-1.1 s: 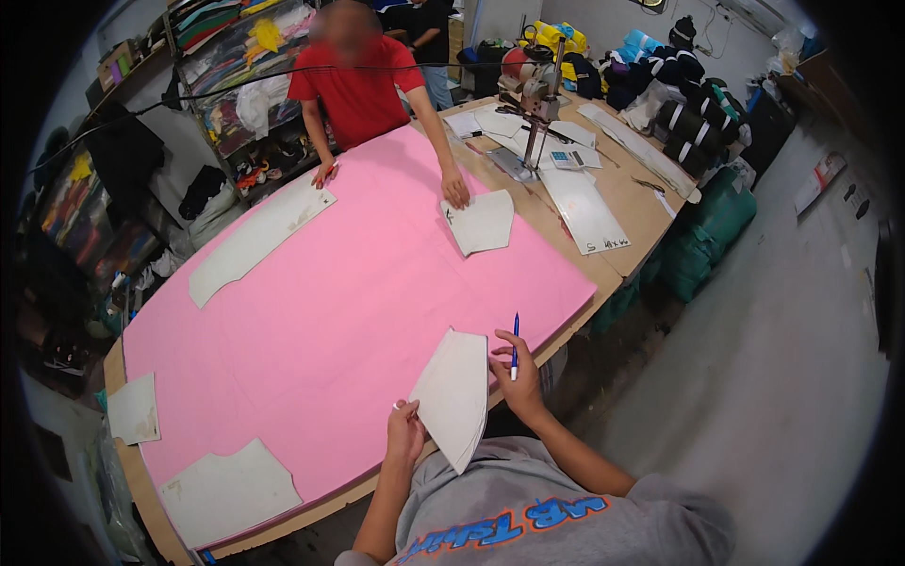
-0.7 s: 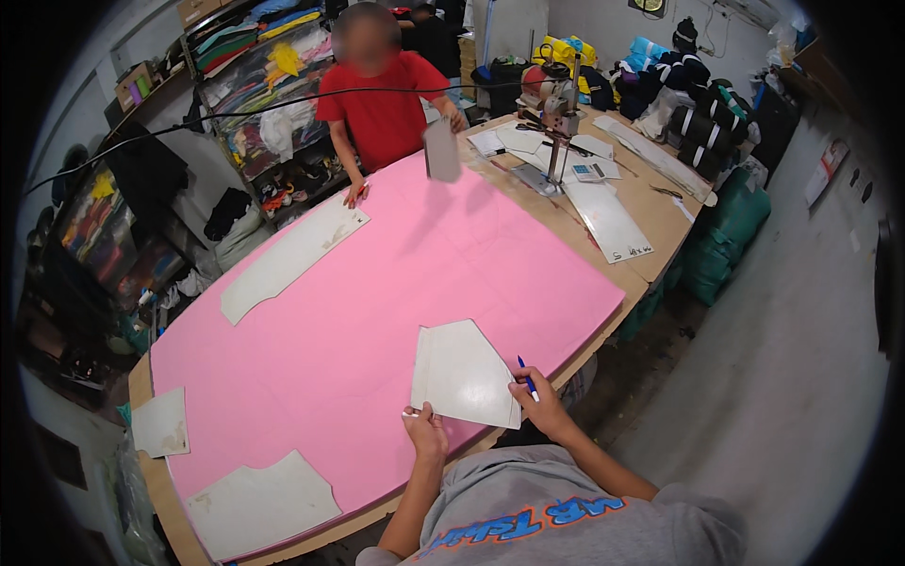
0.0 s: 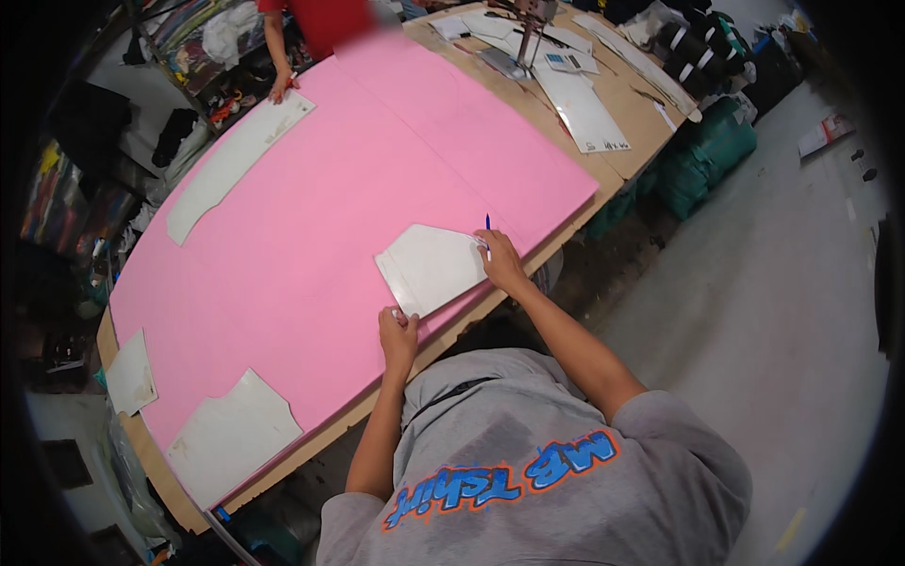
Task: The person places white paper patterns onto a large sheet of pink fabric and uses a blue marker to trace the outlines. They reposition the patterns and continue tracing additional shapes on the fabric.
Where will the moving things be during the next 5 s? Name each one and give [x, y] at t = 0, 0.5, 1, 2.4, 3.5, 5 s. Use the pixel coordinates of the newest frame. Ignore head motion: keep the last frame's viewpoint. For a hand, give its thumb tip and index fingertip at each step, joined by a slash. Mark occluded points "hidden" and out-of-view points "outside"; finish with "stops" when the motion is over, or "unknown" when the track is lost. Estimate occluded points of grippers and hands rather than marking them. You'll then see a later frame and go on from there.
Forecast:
white paper sleeve pattern: [428, 267] [436, 271] [438, 275] [438, 277] [487, 208] [467, 253]
blue and white marker pen: [488, 236] [507, 253] [505, 257] [505, 256] [523, 228] [524, 242]
left hand: [414, 317]/[399, 316] [419, 319]/[408, 313] [421, 328]/[411, 319] [429, 332]/[412, 319] [447, 268]/[452, 271] [447, 316]/[432, 307]
right hand: [483, 247]/[479, 234] [510, 268]/[498, 252] [504, 273]/[495, 257] [505, 274]/[495, 257] [505, 250]/[501, 229] [519, 260]/[516, 245]

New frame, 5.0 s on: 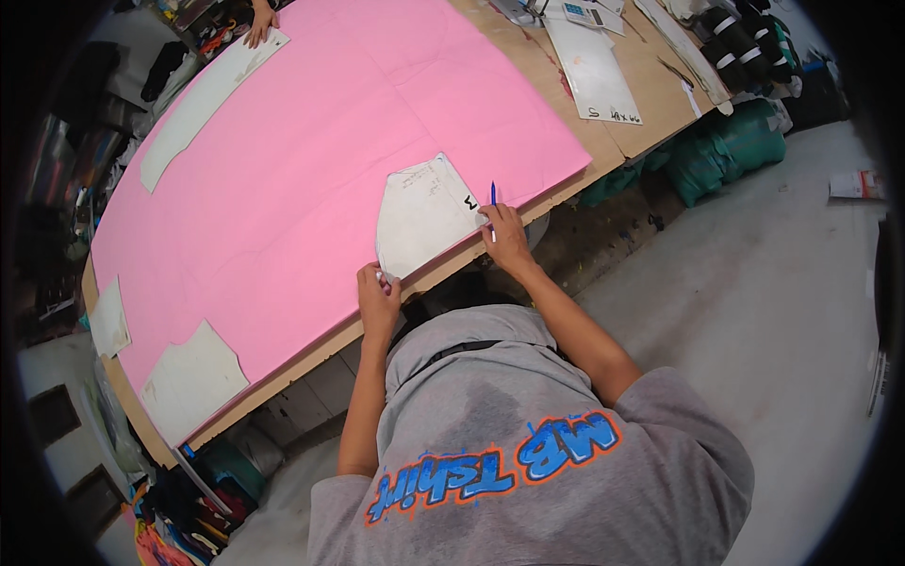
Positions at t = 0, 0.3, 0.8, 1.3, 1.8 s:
blue and white marker pen: [493, 209] [494, 210] [494, 210] [521, 194] [493, 157]
left hand: [396, 279]/[381, 268] [395, 284]/[381, 268] [395, 284]/[383, 269] [404, 265]/[389, 253] [439, 231]/[424, 218]
right hand: [484, 228]/[483, 211] [485, 228]/[483, 211] [486, 229]/[483, 212] [499, 216]/[506, 187] [481, 152]/[473, 148]

